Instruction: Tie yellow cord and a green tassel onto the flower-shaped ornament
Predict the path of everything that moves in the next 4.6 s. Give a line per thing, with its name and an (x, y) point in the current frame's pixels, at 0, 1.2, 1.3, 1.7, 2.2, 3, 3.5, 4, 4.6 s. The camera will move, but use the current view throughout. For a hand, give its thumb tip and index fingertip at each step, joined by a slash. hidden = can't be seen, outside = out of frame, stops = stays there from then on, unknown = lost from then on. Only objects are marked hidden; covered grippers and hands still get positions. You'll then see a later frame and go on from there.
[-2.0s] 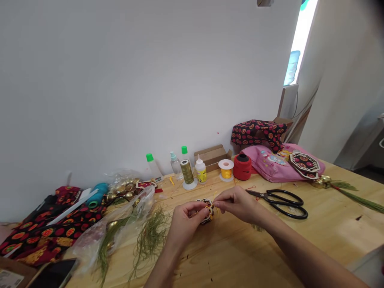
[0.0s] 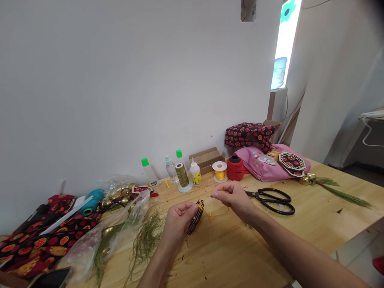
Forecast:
flower-shaped wooden ornament: (196, 217) (190, 224) (194, 228) (206, 228) (198, 228) (198, 222) (205, 245) (212, 245) (209, 247)
length of yellow cord: (208, 210) (204, 212) (200, 206) (197, 210) (198, 206) (200, 203) (201, 206) (204, 205) (206, 210)
left hand: (200, 206)/(201, 210) (198, 207)/(202, 210) (196, 206)/(201, 209) (192, 203)/(194, 211) (190, 201)/(193, 205) (195, 206)/(201, 204) (202, 205)/(204, 210) (208, 207)/(207, 205) (208, 207)/(208, 211)
right hand: (211, 194)/(213, 199) (203, 205)/(201, 203) (199, 219)/(197, 212) (202, 219)/(209, 219) (196, 218)/(198, 219) (201, 207)/(207, 218) (204, 211)/(214, 217) unknown

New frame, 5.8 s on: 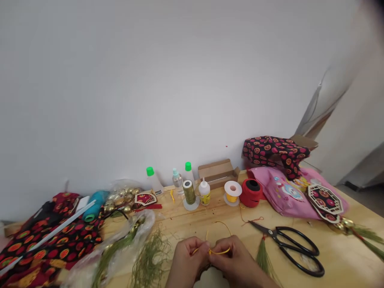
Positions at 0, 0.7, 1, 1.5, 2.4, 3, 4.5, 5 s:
flower-shaped wooden ornament: (211, 277) (202, 287) outside outside (231, 284) (221, 277) (203, 253) (199, 252)
length of yellow cord: (213, 250) (206, 254) (208, 258) (221, 255) (229, 245) (226, 242) (209, 226) (205, 226)
left hand: (211, 241)/(207, 255) (202, 244)/(198, 262) (206, 247)/(201, 263) (221, 257)/(222, 259) (226, 245)/(228, 254) (217, 247)/(220, 259) (204, 233)/(210, 241) (202, 222)/(203, 237)
right hand: (207, 255)/(214, 265) (200, 266)/(206, 268) (203, 262)/(208, 269) (219, 260)/(222, 267) (226, 250)/(229, 260) (236, 235)/(234, 251) (204, 239)/(202, 207) (208, 252)/(207, 209)

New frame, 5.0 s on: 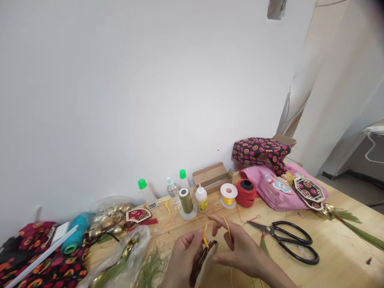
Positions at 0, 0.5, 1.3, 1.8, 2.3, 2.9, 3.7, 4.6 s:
flower-shaped wooden ornament: (204, 264) (235, 254) (235, 269) (240, 264) (237, 263) (236, 270) (237, 271) (239, 268)
length of yellow cord: (207, 234) (217, 241) (213, 248) (215, 246) (213, 243) (214, 248) (217, 248) (216, 245)
left hand: (204, 230)/(207, 246) (211, 242)/(213, 253) (209, 248)/(216, 259) (213, 251)/(219, 252) (212, 249)/(217, 248) (212, 249)/(218, 253) (212, 247)/(219, 248) (213, 249)/(218, 245)
right hand: (213, 262)/(207, 216) (234, 251)/(218, 228) (215, 249)/(213, 254) (217, 251)/(215, 250) (215, 244)/(213, 244) (213, 252)/(213, 253) (217, 251)/(215, 255) (216, 247)/(216, 249)

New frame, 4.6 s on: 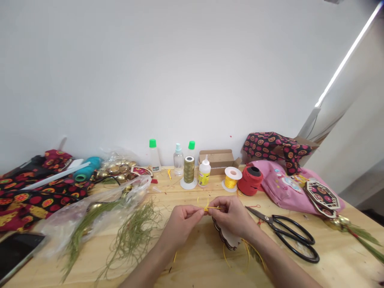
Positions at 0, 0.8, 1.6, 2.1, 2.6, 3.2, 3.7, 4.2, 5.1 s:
flower-shaped wooden ornament: (227, 234) (227, 233) (232, 236) (226, 231) (213, 203) (208, 202) (213, 201) stops
length of yellow cord: (209, 209) (206, 207) (227, 196) (215, 207) (215, 242) (212, 220) (200, 208) (203, 209) (202, 219)
left hand: (205, 210)/(211, 210) (205, 209)/(207, 211) (210, 218)/(207, 223) (207, 211)/(202, 217) (198, 205)/(194, 214) (203, 211)/(203, 215) (207, 215)/(209, 218) (206, 209)/(206, 219) (204, 208)/(202, 217)
right hand: (209, 210)/(208, 213) (208, 210)/(208, 213) (243, 177)/(243, 180) (231, 203)/(224, 205) (210, 223)/(199, 220) (218, 195)/(213, 202) (200, 216)/(198, 224) (202, 221)/(195, 211) (206, 213)/(198, 212)

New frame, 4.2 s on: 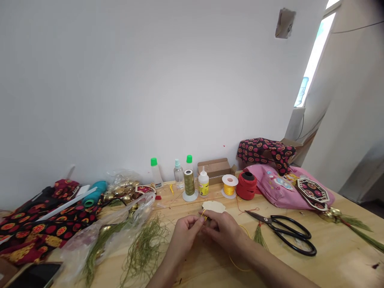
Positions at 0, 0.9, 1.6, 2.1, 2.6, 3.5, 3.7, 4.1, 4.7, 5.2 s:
length of yellow cord: (205, 218) (205, 228) (203, 218) (212, 231) (226, 236) (211, 212) (210, 210) (210, 207) (214, 210) (228, 215)
left hand: (208, 217)/(209, 227) (206, 217)/(206, 226) (204, 217)/(202, 208) (206, 220)/(204, 217) (207, 222)/(206, 218) (204, 220)/(206, 220) (205, 217)/(207, 216) (205, 213)/(206, 214) (206, 217)/(207, 217) (212, 224)/(213, 222)
right hand: (206, 230)/(199, 221) (209, 222)/(201, 222) (208, 220)/(204, 223) (220, 214)/(224, 220) (247, 213)/(246, 220) (217, 205)/(216, 209) (218, 200)/(217, 204) (219, 200)/(218, 203) (221, 196)/(220, 201) (222, 195)/(221, 200)

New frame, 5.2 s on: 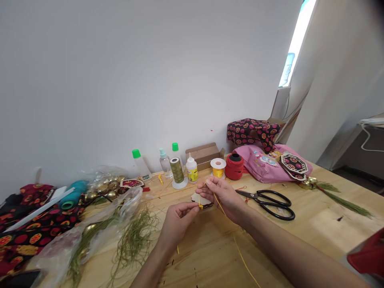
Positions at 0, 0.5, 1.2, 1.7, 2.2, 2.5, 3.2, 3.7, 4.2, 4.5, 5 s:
flower-shaped wooden ornament: (202, 200) (198, 202) (200, 199) (202, 198) (202, 197) (202, 197) (203, 194) (198, 195) stops
length of yellow cord: (215, 198) (215, 202) (223, 227) (226, 230) (225, 227) (224, 227) (220, 242) (201, 224) (213, 219) (219, 217) (218, 219)
left hand: (200, 208)/(202, 206) (201, 206)/(202, 209) (190, 201)/(191, 203) (192, 202)/(193, 206) (194, 206)/(196, 202) (195, 205)/(196, 202) (191, 200)/(194, 205) (191, 201)/(193, 211) (193, 205)/(196, 205) (195, 205)/(200, 209) (196, 208)/(203, 210)
right hand: (208, 180)/(207, 185) (204, 183)/(205, 189) (196, 206)/(194, 200) (201, 199)/(203, 202) (200, 200)/(200, 201) (200, 200)/(201, 202) (196, 222)/(197, 223) (197, 204)/(205, 203) (197, 201)/(200, 206) (201, 197)/(204, 201) (201, 198)/(195, 198)

